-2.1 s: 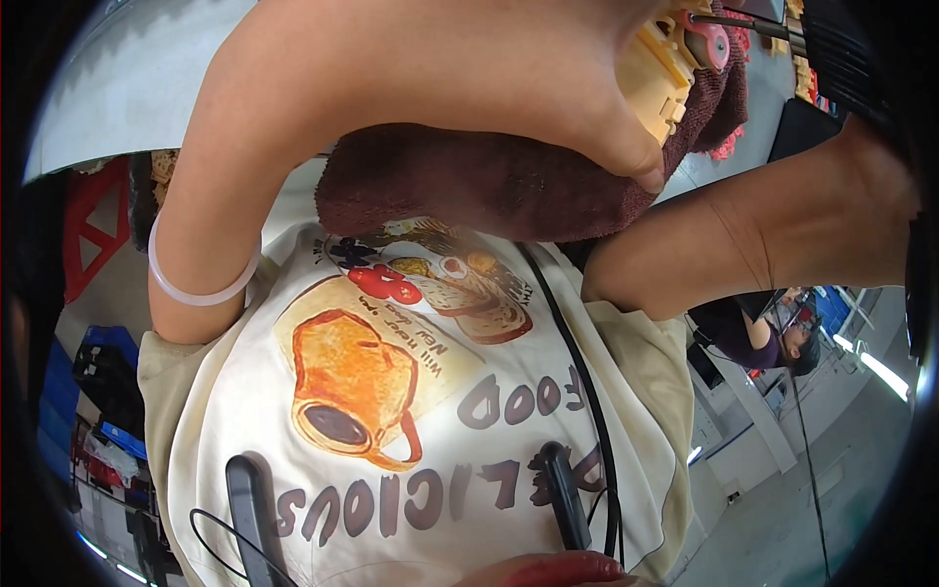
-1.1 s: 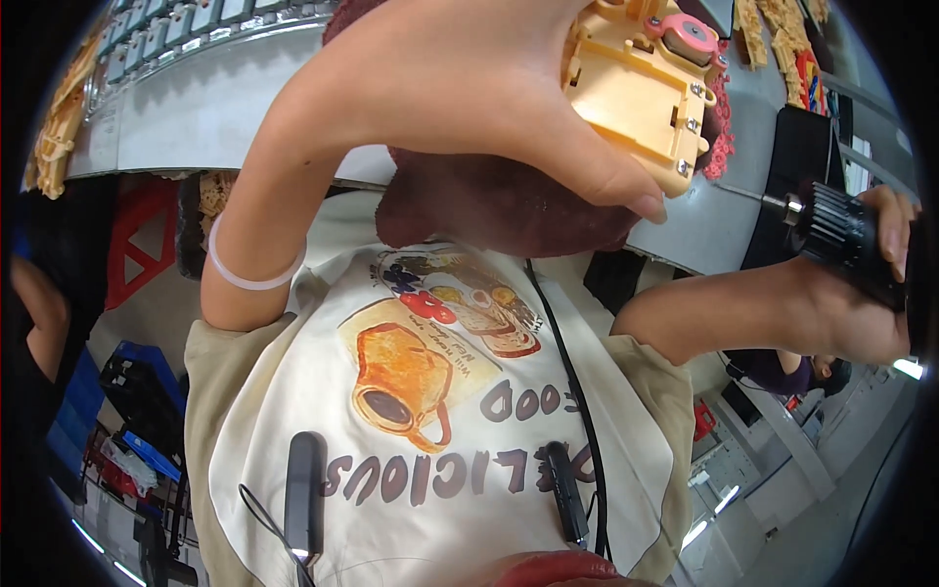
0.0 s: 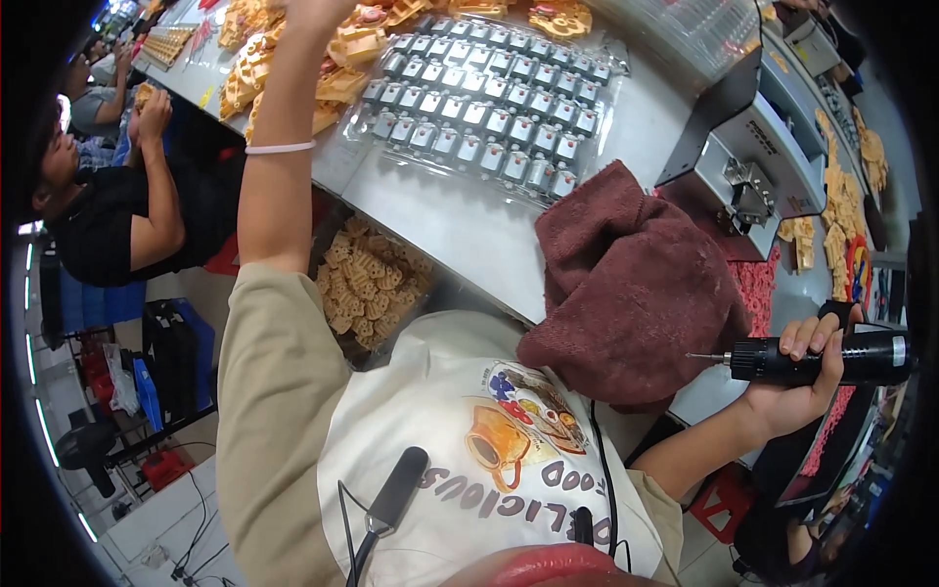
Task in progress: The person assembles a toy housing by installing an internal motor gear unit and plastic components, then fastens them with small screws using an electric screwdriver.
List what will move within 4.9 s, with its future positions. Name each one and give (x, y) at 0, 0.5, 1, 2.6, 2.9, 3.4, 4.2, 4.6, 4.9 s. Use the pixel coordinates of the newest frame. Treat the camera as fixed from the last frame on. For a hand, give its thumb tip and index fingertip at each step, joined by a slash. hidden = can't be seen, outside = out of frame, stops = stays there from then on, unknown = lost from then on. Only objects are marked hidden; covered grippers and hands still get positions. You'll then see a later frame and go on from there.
black electric screwdriver: (814, 360) (769, 343) (739, 352) (807, 331) (801, 317) stops
yellow plastic toy housing: hidden hidden hidden hidden hidden hidden (708, 307) (694, 297) (687, 295)
small silver motor: hidden hidden hidden hidden hidden hidden (411, 127) (626, 207) (679, 256)
left hand: outside (550, 367)/(527, 327) (611, 347)/(631, 315) (401, 148)/(402, 138) (403, 123)/(395, 92) (380, 122)/(369, 108) (411, 144)/(414, 96) (620, 252)/(640, 191) (679, 269)/(696, 221)
right hand: (834, 343)/(849, 302) (833, 346)/(839, 305) (802, 354)/(811, 312) (795, 338)/(821, 345) (793, 335)/(816, 336) (805, 238)/(813, 224) (753, 307)/(766, 272) (709, 276)/(744, 240) (738, 290)/(760, 266)

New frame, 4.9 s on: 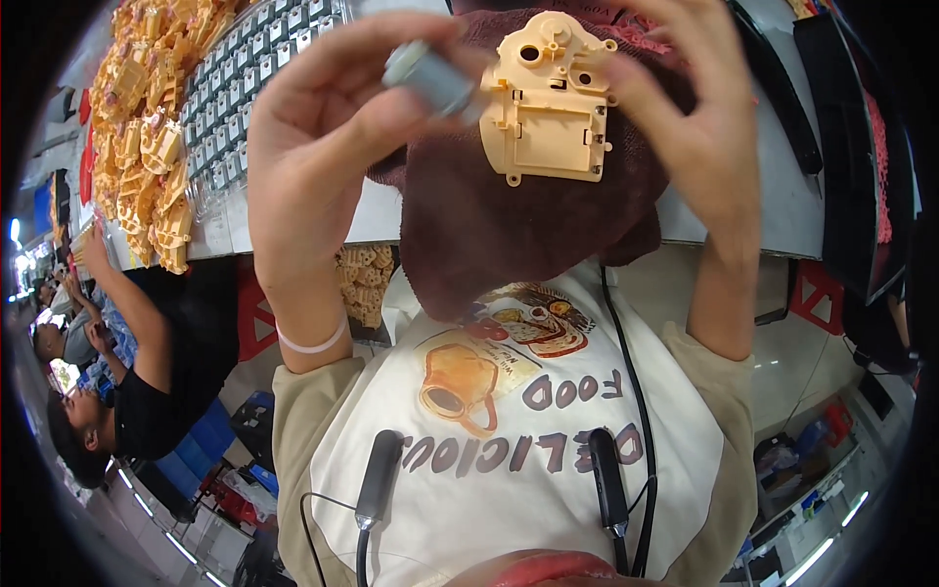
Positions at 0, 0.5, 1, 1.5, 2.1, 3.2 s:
yellow plastic toy housing: (549, 103) (569, 116) (559, 122) (564, 117) (564, 120) (565, 141)
small silver motor: (433, 79) (600, 80) (583, 92) (594, 92) (583, 90) (593, 99)
left hand: (415, 101)/(442, 19) (573, 85)/(600, 55) (570, 191)/(594, 67) (593, 215)/(635, 80) (599, 201)/(613, 58) (558, 190)/(549, 86)
right hand: (613, 47)/outside (763, 80)/(770, 53) (674, 31)/(673, 13) (704, 17)/(711, 7) (724, 25)/(724, 16) (588, 119)/(600, 75)

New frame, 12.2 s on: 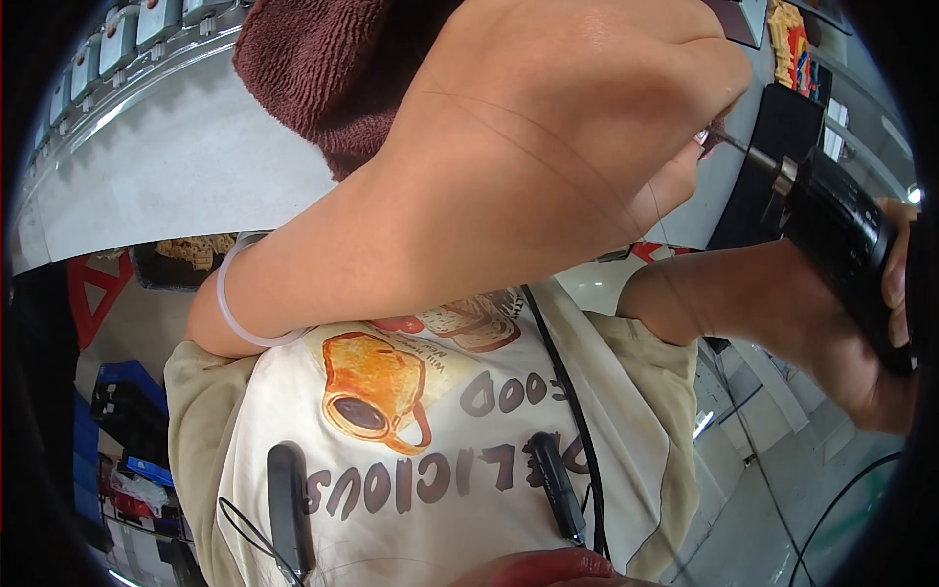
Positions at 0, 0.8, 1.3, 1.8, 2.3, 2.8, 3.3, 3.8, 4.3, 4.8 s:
black electric screwdriver: hidden hidden hidden (782, 232) (864, 216) (848, 349) (841, 285) (828, 279) (799, 261) (776, 152)
left hand: (662, 160)/(713, 86) (663, 159)/(710, 80) (682, 178)/(731, 99) (659, 171)/(704, 82) (698, 165)/(743, 86) unknown

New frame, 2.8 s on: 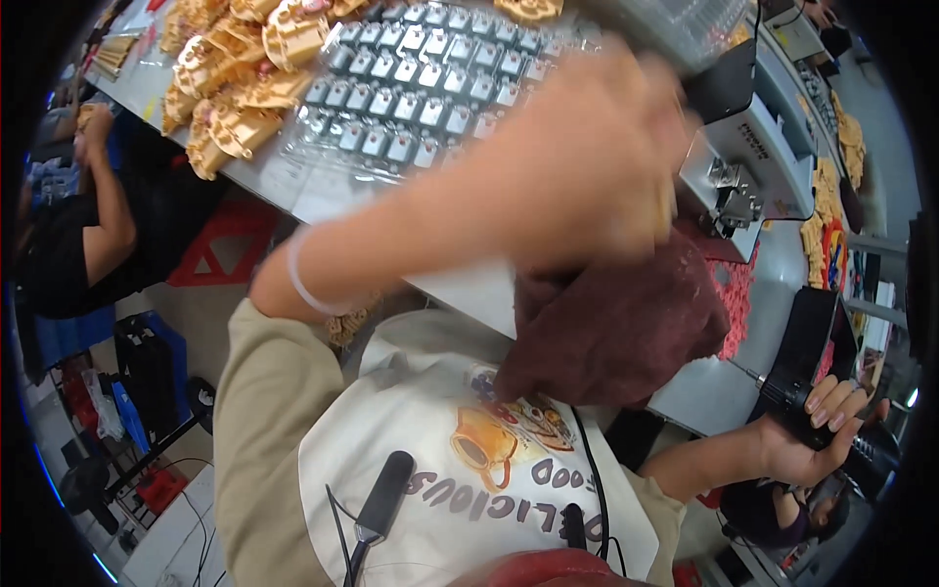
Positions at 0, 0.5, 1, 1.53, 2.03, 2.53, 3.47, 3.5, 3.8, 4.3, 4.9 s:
black electric screwdriver: (822, 426) (839, 406) (826, 412) (807, 413) (808, 350) (787, 317) stops
yellow plastic toy housing: hidden hidden hidden hidden hidden hidden (842, 236) (847, 242) (842, 300) (649, 300) (653, 319)
small silver motor: hidden hidden hidden hidden (337, 107) (302, 106) (380, 115) (384, 117) (373, 143) (643, 228) (687, 288)
left hand: (639, 167)/(661, 116) outside outside (378, 118)/(348, 111) (334, 110)/(330, 93) (281, 93)/(294, 76) (358, 124)/(367, 80) (368, 125)/(376, 80) (363, 152)/(375, 105) (628, 239)/(647, 175) (671, 302)/(701, 283)
right hand: (853, 431)/(881, 389) (832, 390)/(856, 356) (823, 384)/(840, 353) (822, 395)/(836, 364) (789, 323)/(802, 322) (786, 273)/(796, 266) (842, 226)/(853, 217) (844, 230)/(854, 223) (854, 312)/(861, 286) (677, 296)/(707, 253) (729, 331)/(748, 310)

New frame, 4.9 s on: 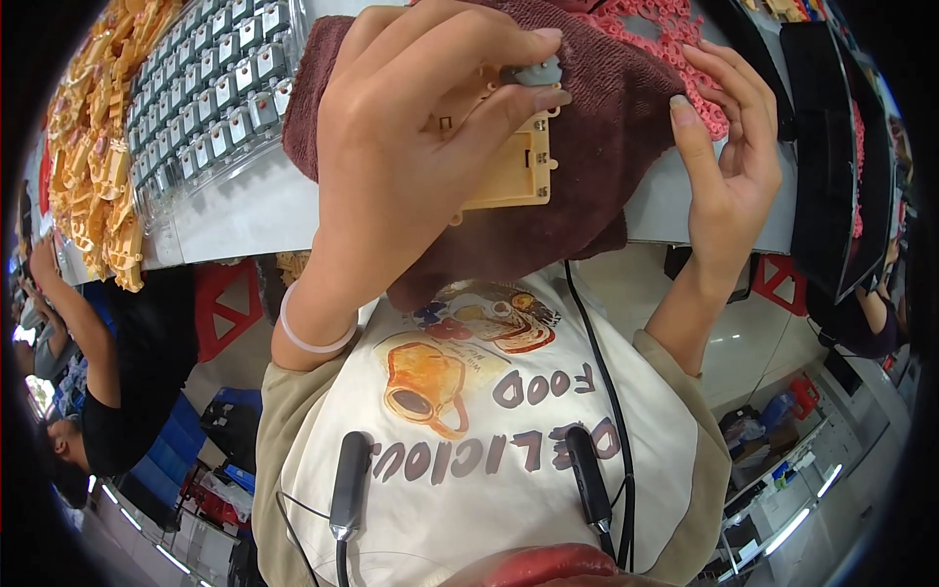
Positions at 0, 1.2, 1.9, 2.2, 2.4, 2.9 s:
yellow plastic toy housing: (506, 144) (482, 127) (496, 120) (502, 124) (504, 129) (515, 134)
small silver motor: (534, 72) (510, 90) (529, 91) (534, 92) (544, 91) (548, 85)
left hand: (528, 104)/(546, 51) (503, 200)/(524, 58) (507, 206)/(547, 71) (510, 209)/(548, 63) (523, 209)/(544, 40) (507, 179)/(515, 35)
right hand: (677, 102)/(688, 60) outside outside outside outside (551, 104)/(561, 61)

